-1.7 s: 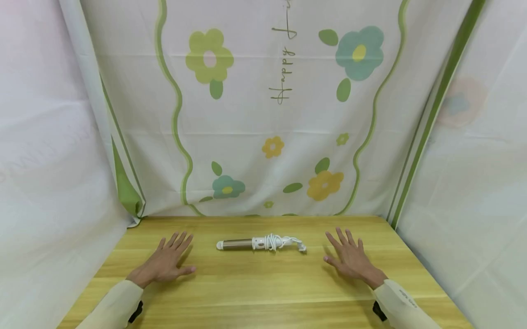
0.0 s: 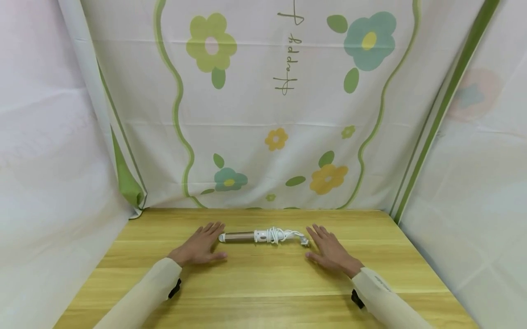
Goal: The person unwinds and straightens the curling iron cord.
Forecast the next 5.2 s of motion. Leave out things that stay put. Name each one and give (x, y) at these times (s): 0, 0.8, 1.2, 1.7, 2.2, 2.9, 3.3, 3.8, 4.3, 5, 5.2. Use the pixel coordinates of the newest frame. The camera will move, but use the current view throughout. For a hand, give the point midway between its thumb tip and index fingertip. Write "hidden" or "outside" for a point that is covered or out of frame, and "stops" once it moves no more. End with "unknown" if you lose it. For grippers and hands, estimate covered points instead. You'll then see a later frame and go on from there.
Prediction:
left hand: (222, 242) (238, 241) (238, 241) (240, 241) (239, 241) (237, 237) (236, 234) stops
right hand: (308, 243) (300, 242) (301, 242) (303, 245) (304, 247) (305, 246) (306, 238) (305, 236) (304, 233) stops

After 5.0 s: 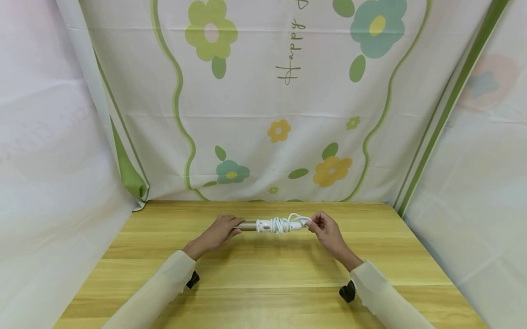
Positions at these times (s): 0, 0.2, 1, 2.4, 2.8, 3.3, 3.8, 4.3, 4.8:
white and gold curling iron with cord: (263, 226) (264, 226) (260, 227) (258, 227) (255, 224) (254, 222) (253, 223) (252, 225) (251, 220)
left hand: (242, 228) (242, 228) (238, 230) (236, 231) (235, 229) (233, 228) stops
right hand: (310, 225) (308, 224) (304, 232) (299, 226) (301, 228) (303, 231) (304, 228) (309, 222) (310, 237)

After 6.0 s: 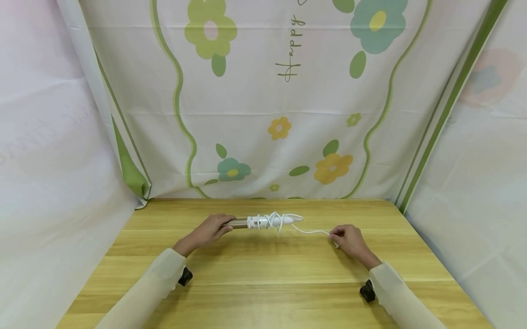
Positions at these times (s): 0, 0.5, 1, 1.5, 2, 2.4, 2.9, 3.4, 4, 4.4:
white and gold curling iron with cord: (254, 222) (256, 222) (256, 223) (254, 221) (253, 218) (251, 214) (252, 215) (251, 218) (248, 218) (246, 215)
left hand: (235, 226) (236, 226) (235, 226) (233, 226) (232, 222) (231, 219) (232, 220) (231, 223) (228, 222) (226, 220)
right hand: (331, 238) (313, 231) (301, 232) (308, 219) (311, 222) (313, 228) (320, 218) (329, 204) (339, 198) (340, 201)

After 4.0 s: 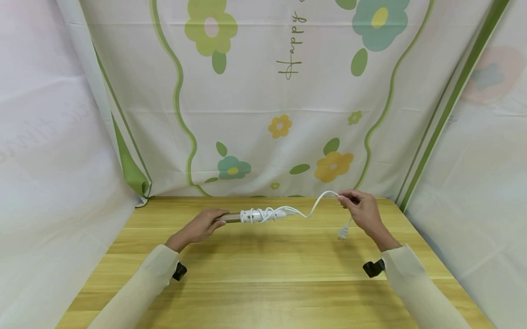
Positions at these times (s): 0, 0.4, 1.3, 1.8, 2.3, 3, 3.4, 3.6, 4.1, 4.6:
right hand: (339, 197) (340, 201) (340, 220) (338, 233) (329, 231) (290, 222) (279, 225) (278, 221) (278, 222) (286, 210)

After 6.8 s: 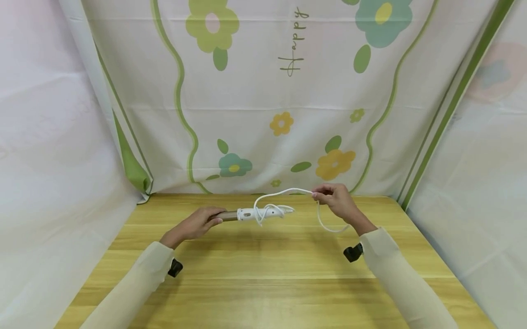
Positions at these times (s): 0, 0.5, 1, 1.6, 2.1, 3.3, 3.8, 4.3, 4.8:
white and gold curling iron with cord: (245, 214) (241, 210) (236, 201) (231, 196) (230, 196) (231, 200) (230, 202) (227, 205) (224, 204)
left hand: (224, 218) (221, 215) (215, 209) (210, 206) (209, 206) (209, 207) (209, 209) (205, 211) (202, 210)
right hand: (313, 195) (314, 208) (307, 230) (288, 238) (284, 240) (250, 215) (255, 216) (271, 201) (283, 190)

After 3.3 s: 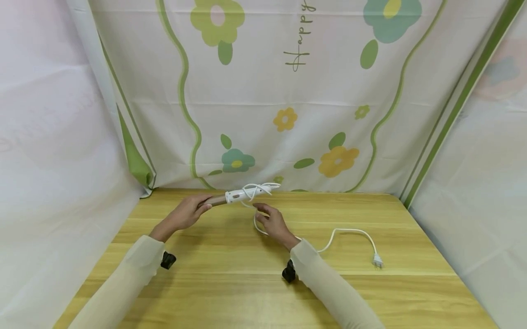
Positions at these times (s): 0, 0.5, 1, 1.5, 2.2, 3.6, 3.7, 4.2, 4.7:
white and gold curling iron with cord: (234, 196) (233, 198) (230, 201) (227, 200) (224, 202) (220, 191) (221, 193) (223, 197) (221, 198)
left hand: (213, 203) (213, 205) (208, 207) (205, 205) (202, 207) (198, 202) (198, 202) (201, 207) (200, 207)
right hand: (253, 211) (258, 213) (274, 198) (286, 187) (311, 173) (292, 207) (292, 206) (292, 202) (287, 205)

